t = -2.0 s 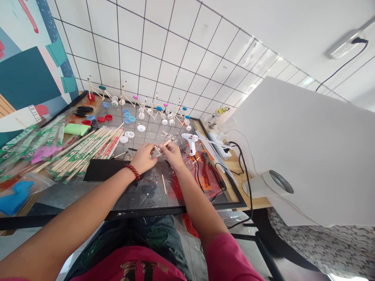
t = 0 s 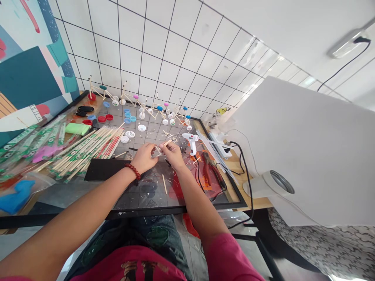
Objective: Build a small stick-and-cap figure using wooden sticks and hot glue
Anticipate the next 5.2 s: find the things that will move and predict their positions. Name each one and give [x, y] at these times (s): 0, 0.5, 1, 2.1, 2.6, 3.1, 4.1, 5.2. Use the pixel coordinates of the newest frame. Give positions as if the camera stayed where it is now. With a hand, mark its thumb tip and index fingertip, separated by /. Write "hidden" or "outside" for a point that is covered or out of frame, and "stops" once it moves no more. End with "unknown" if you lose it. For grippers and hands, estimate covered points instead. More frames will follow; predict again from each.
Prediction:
left hand: [156, 157]/[158, 152] [156, 157]/[157, 152] [156, 157]/[157, 152] [156, 157]/[158, 152] [157, 157]/[159, 149] [158, 156]/[159, 146] [162, 147]/[161, 154] [164, 146]/[159, 155]
right hand: [157, 144]/[160, 148] [158, 144]/[159, 148] [158, 144]/[160, 148] [157, 144]/[160, 148] [160, 143]/[159, 144] [165, 140]/[160, 143] [166, 142]/[166, 143] [164, 142]/[166, 145]

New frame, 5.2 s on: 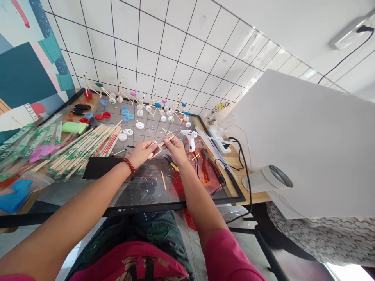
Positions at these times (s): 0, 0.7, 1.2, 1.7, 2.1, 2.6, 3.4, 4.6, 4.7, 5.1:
left hand: [162, 142]/[157, 152] [162, 144]/[157, 150] [162, 146]/[156, 152] [162, 150]/[156, 150] [150, 133]/[147, 139] [147, 133]/[141, 136] [155, 154]/[154, 151] [155, 153]/[154, 150] [157, 153]/[155, 150] [160, 152]/[154, 148]
right hand: [162, 139]/[164, 141] [162, 138]/[164, 142] [160, 139]/[163, 143] [162, 138]/[164, 141] [161, 138]/[162, 142] [159, 139]/[162, 143] [158, 140]/[160, 143] [156, 140]/[159, 143] [157, 140]/[158, 142] [162, 137]/[158, 136]

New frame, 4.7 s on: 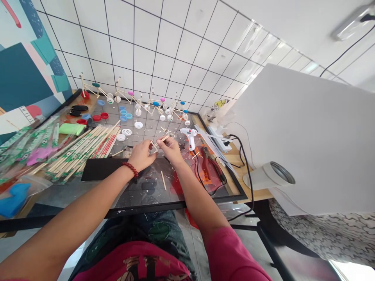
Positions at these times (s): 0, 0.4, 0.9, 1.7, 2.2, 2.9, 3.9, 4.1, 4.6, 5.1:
left hand: [156, 153]/[154, 150] [159, 152]/[153, 148] [161, 150]/[155, 145] [162, 155]/[156, 150] [156, 153]/[154, 149] [157, 154]/[155, 150] [157, 154]/[154, 150] [159, 153]/[155, 148] [160, 151]/[158, 139] [158, 139]/[158, 147]
right hand: [155, 140]/[157, 142] [161, 136]/[157, 136] [163, 135]/[156, 137] [160, 136]/[158, 140] [158, 137]/[158, 142] [157, 139]/[159, 143] [155, 139]/[158, 142] [159, 137]/[158, 136] [163, 135]/[158, 134] [169, 131]/[159, 136]

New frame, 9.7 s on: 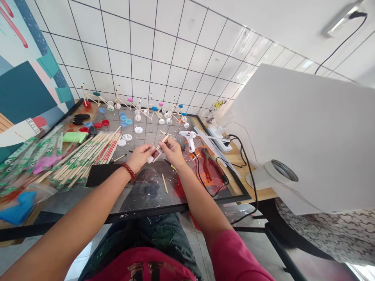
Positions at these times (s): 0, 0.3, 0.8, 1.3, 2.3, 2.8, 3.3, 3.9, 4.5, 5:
left hand: [159, 147]/[157, 152] [157, 144]/[157, 148] [159, 147]/[156, 150] [162, 152]/[155, 150] [151, 144]/[148, 140] [149, 139]/[144, 145] [158, 156]/[147, 144] [159, 152]/[160, 152] [163, 154]/[158, 152] [164, 156]/[158, 153]

